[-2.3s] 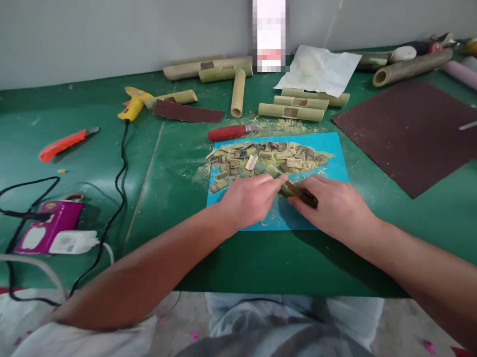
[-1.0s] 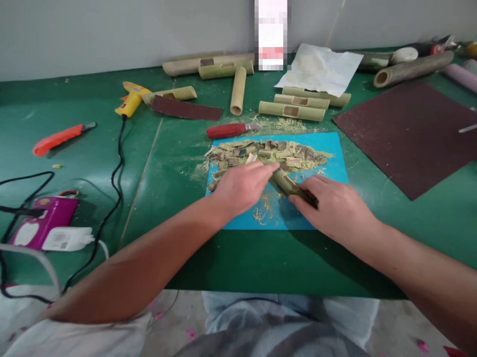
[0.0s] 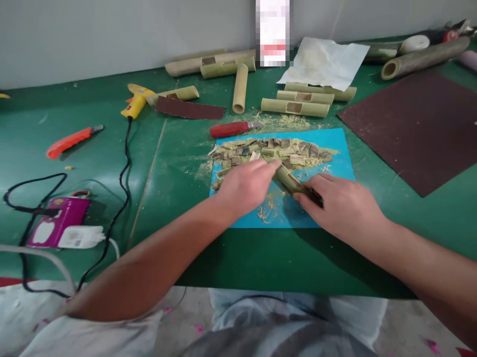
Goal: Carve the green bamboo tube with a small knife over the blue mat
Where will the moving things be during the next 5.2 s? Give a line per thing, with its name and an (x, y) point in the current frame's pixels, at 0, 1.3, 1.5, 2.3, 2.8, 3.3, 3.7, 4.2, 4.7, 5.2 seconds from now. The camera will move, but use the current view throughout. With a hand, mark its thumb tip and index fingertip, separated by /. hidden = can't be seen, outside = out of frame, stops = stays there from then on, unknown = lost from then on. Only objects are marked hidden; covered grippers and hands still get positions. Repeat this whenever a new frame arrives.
small dark piece of sandpaper: hidden (277, 169) (276, 169) (283, 178) (287, 184) (287, 183) (287, 182) (287, 181) (277, 173) (267, 165)
left hand: (275, 177)/(282, 166) (273, 176)/(279, 164) (274, 174)/(278, 163) (280, 185)/(285, 175) (278, 184)/(285, 175) (277, 181)/(284, 172) (278, 182)/(282, 173) (277, 181)/(284, 172) (277, 182)/(285, 173) (265, 166)/(271, 158)

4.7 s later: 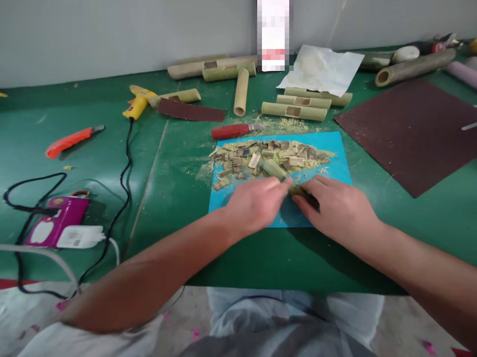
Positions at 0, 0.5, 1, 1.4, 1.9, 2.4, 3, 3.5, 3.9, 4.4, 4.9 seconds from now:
small dark piece of sandpaper: (277, 173) (268, 165) (268, 165) (276, 173) (287, 185) (289, 188) hidden hidden hidden hidden hidden
left hand: (277, 182)/(284, 173) (266, 166)/(272, 158) (266, 167)/(271, 160) (283, 187)/(287, 179) (281, 186)/(285, 178) (284, 188)/(287, 181) (280, 187)/(286, 179) (278, 184)/(284, 178) (275, 178)/(279, 170) (276, 178)/(281, 171) (270, 170)/(274, 163)

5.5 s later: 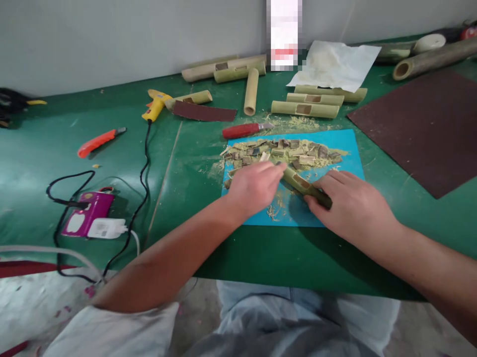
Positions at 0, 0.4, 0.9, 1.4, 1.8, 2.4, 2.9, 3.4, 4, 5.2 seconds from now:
small dark piece of sandpaper: hidden hidden hidden hidden (285, 169) (281, 162) (284, 161) (283, 161) (282, 161) (271, 158)
left hand: (286, 176)/(289, 169) (284, 178)/(289, 171) (284, 177)/(289, 169) (281, 175)/(286, 167) (282, 175)/(287, 165) (279, 166)/(284, 158) (280, 164)/(286, 157) (279, 166)/(286, 157) (279, 166)/(286, 159) (265, 161)/(276, 151)
right hand: (312, 194)/(318, 197) (312, 195)/(317, 197) (311, 195)/(317, 198) (311, 195)/(317, 198) (306, 194)/(316, 195) (307, 191)/(312, 195) (305, 190)/(311, 193) (306, 189)/(312, 193) (305, 190)/(311, 192) (316, 182)/(316, 179)

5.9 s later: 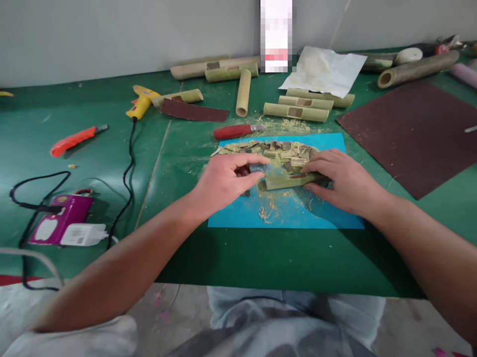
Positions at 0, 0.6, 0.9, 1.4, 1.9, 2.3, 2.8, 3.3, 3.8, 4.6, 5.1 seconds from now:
small dark piece of sandpaper: (255, 169) (263, 192) (264, 192) (271, 190) (272, 190) (267, 193) (279, 189) (268, 192) (281, 190) (270, 191) (268, 192)
left hand: (264, 175)/(269, 165) (263, 196)/(272, 191) (265, 198)/(272, 192) (270, 192)/(276, 190) (271, 191)/(276, 190) (270, 192)/(275, 191) (271, 194)/(275, 191) stops
right hand: (306, 184)/(302, 175) (308, 187)/(300, 180) (302, 189)/(301, 177) (299, 189)/(304, 182) stops

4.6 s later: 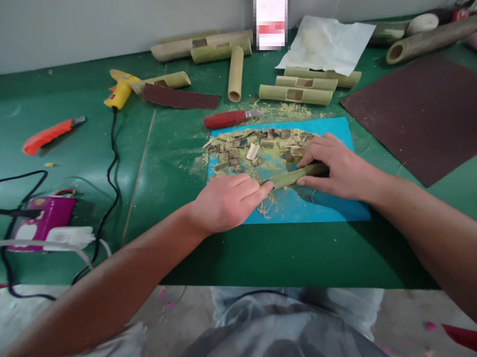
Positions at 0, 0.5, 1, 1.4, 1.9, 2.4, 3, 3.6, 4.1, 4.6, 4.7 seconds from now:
green bamboo tube with a cut slot: (293, 178) (294, 176) (292, 178) (291, 176) (304, 171) (294, 173) (291, 175) stops
small dark piece of sandpaper: (268, 183) (266, 184) (264, 185) (266, 183) (275, 174) (272, 154) (276, 157) (279, 160) (276, 158) (273, 156) (273, 156)
left hand: (269, 190)/(275, 184) (270, 190)/(276, 184) (268, 191)/(276, 185) (269, 191)/(276, 184) (268, 181)/(275, 171) (271, 157)/(277, 150) (277, 168)/(280, 160) (282, 172)/(286, 164) (285, 175)/(289, 168) (279, 171)/(284, 163) (272, 161)/(277, 154)
right hand: (297, 182)/(307, 172) (297, 181)/(306, 171) (297, 181)/(306, 172) (297, 181)/(305, 172) (305, 179)/(307, 173) (301, 181)/(306, 173) (296, 190)/(305, 193) stops

